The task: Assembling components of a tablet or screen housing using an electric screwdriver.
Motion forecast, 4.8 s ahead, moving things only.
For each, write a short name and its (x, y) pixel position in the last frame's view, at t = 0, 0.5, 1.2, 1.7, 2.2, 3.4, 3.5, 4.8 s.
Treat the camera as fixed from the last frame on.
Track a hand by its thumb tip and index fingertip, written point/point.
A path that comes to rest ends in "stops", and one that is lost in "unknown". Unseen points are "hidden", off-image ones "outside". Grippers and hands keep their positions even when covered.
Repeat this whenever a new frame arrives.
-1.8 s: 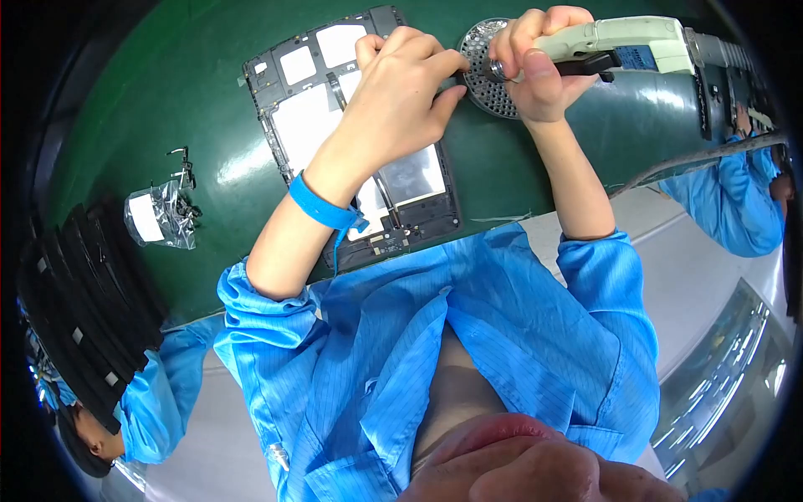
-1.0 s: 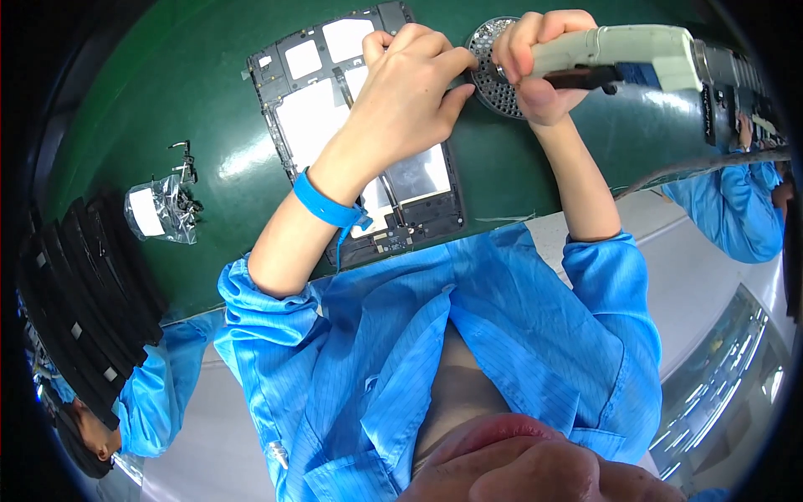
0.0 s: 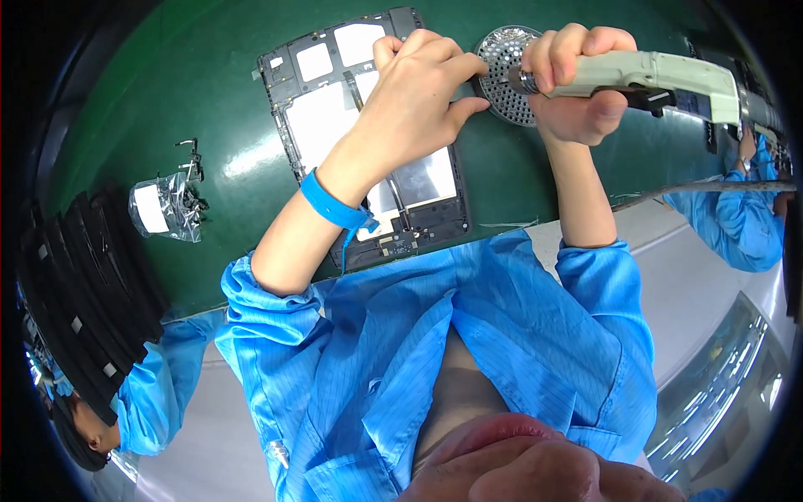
small black component with thin strip: hidden hidden (202, 155) (217, 115) (259, 57) (290, 73) (290, 73) (285, 79)
left hand: (474, 100)/(480, 76) (452, 96)/(452, 73) (192, 135)/(189, 130) (207, 115)/(206, 114) (244, 72)/(245, 60) (278, 70)/(280, 67) (279, 71)/(281, 69) (271, 72)/(278, 75)
right hand: (629, 126)/(591, 50) (674, 172)/(628, 66) (677, 166)/(617, 57) (670, 135)/(600, 33) (662, 109)/(590, 14) (196, 82)/outside (197, 80)/outside (215, 50)/(250, 24)

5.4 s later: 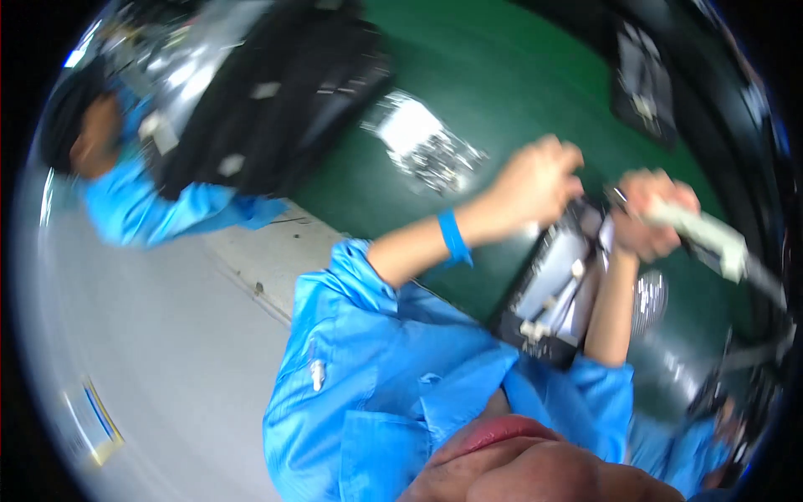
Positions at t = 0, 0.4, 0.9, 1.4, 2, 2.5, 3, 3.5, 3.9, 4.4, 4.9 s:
black tablet housing with silver panels: (561, 279) (582, 285) (232, 75) (198, 46) (277, 33) stops
black tablet housing with silver panels: (644, 80) (644, 80) (644, 80) (644, 80) (590, 61) (589, 68) (563, 245) (561, 244) (556, 242) (550, 240) (548, 237)
left hand: (575, 186)/(572, 161) (537, 337)/(540, 283) (121, 203)/(128, 129) (111, 112)/(130, 86) (567, 48)/(532, 44) (575, 47)/(568, 46) (497, 268)/(493, 216) (494, 261)/(482, 203) (492, 259)/(484, 206) (491, 259)/(487, 210) (489, 256)/(490, 212)
right hand: (667, 235)/(679, 193) (749, 263)/(735, 221) (751, 312)/(744, 267) (750, 312)/(748, 264) (754, 352)/(760, 297) (717, 346)/(723, 313) (651, 326)/(667, 294) (652, 312)/(665, 289) (652, 315)/(665, 291) (652, 313)/(664, 289) (649, 300)/(660, 289)

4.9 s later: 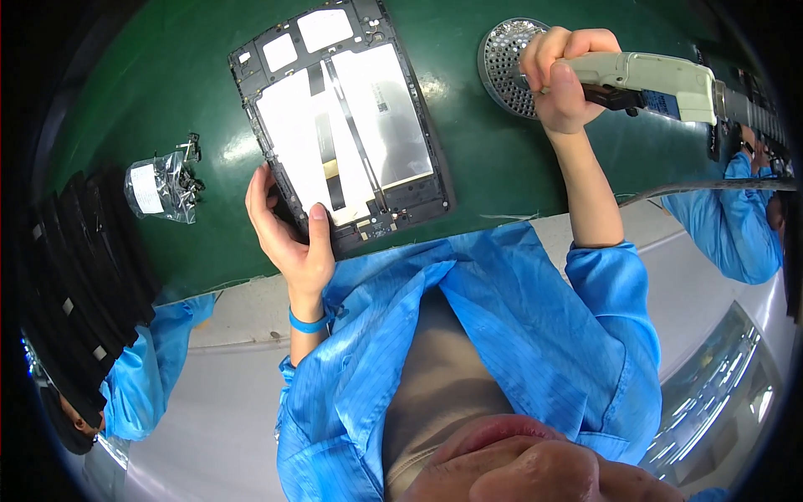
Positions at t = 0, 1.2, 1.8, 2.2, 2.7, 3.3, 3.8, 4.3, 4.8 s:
black tablet housing with silver panels: (343, 123) (396, 161) stops
small black component with thin strip: hidden (204, 126) (246, 63) (291, 16) (311, 55) (324, 59) (326, 61) (326, 61) hidden
left hand: (312, 203)/(261, 171) (208, 140)/(204, 137) (236, 75)/(238, 63) (278, 22)/(282, 12) (303, 59)/(305, 49) (310, 62)/(316, 56) (310, 62)/(317, 57) (312, 63)/(316, 59) (302, 49)/(311, 44)
right hand: (562, 78)/(573, 50) (685, 132)/(619, 26) (662, 98)/(612, 18) (672, 120)/(623, 31) (528, 74)/outside (270, 73)/outside (284, 53)/outside (243, 76)/(280, 14) (245, 38)/outside

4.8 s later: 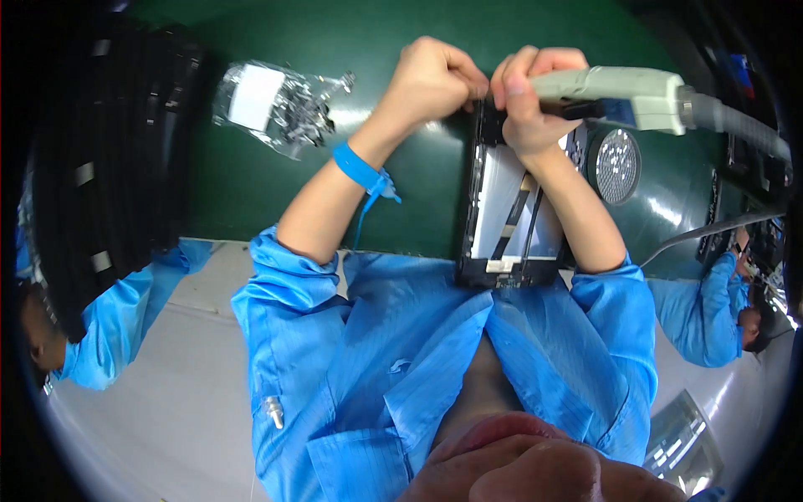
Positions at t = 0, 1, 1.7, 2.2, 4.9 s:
black tablet housing with silver panels: (519, 196) (514, 159) (240, 412) hidden (38, 183)
left hand: (476, 86)/(484, 87) (459, 206)/(454, 186) (147, 398)/(115, 325) unknown
right hand: (502, 70)/(536, 65) (734, 115)/(714, 98) (770, 177)/(743, 159) (757, 154)/(740, 141) (775, 218)/(755, 197)

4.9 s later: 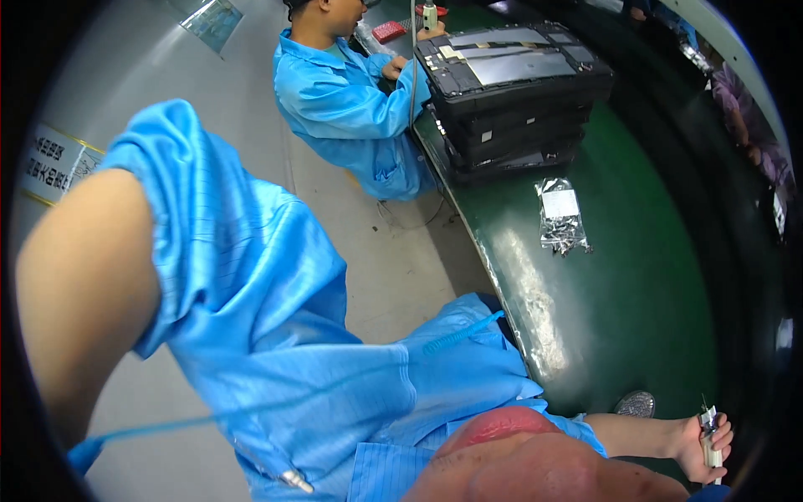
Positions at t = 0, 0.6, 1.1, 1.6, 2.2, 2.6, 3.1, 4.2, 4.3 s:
round perforated metal screw tray: (635, 405) (635, 405) (635, 405) (635, 405) (635, 405) (635, 405) (635, 405) (634, 368) (630, 371)
right hand: (719, 472)/(712, 456) outside/(687, 492) (651, 494)/(653, 491) (653, 485)/(655, 486) (659, 470)/(661, 476) (650, 485)/(665, 469) (656, 444)/(674, 445) (615, 384)/(662, 364) (613, 386)/(659, 365)

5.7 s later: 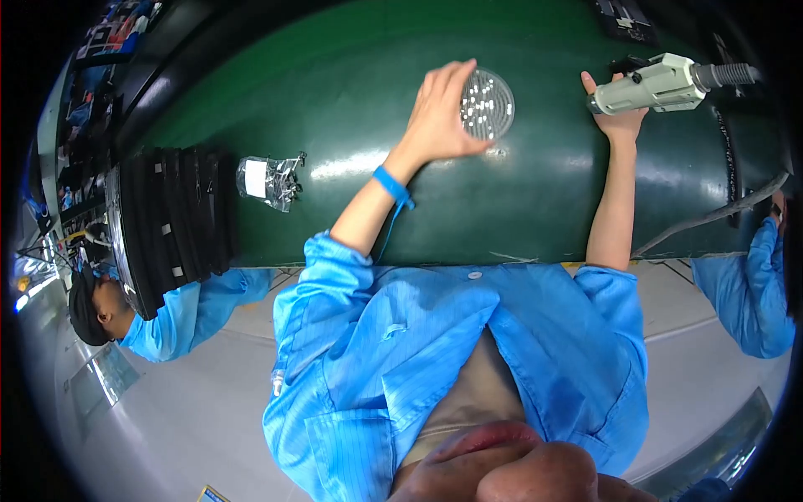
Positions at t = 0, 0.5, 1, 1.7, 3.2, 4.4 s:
round perforated metal screw tray: (484, 105) (496, 124) (504, 117) (506, 111) (510, 139) (513, 125)
left hand: (486, 145)/(477, 68) (491, 158)/(496, 83) (498, 154)/(501, 77) (502, 151)/(501, 75) (503, 172)/(507, 98) (517, 160)/(491, 78)
right hand: (586, 79)/(616, 80) (598, 88)/(612, 76) (597, 76)/(618, 71) (601, 87)/(613, 77) (603, 88)/(613, 80) (602, 76)/(611, 79)

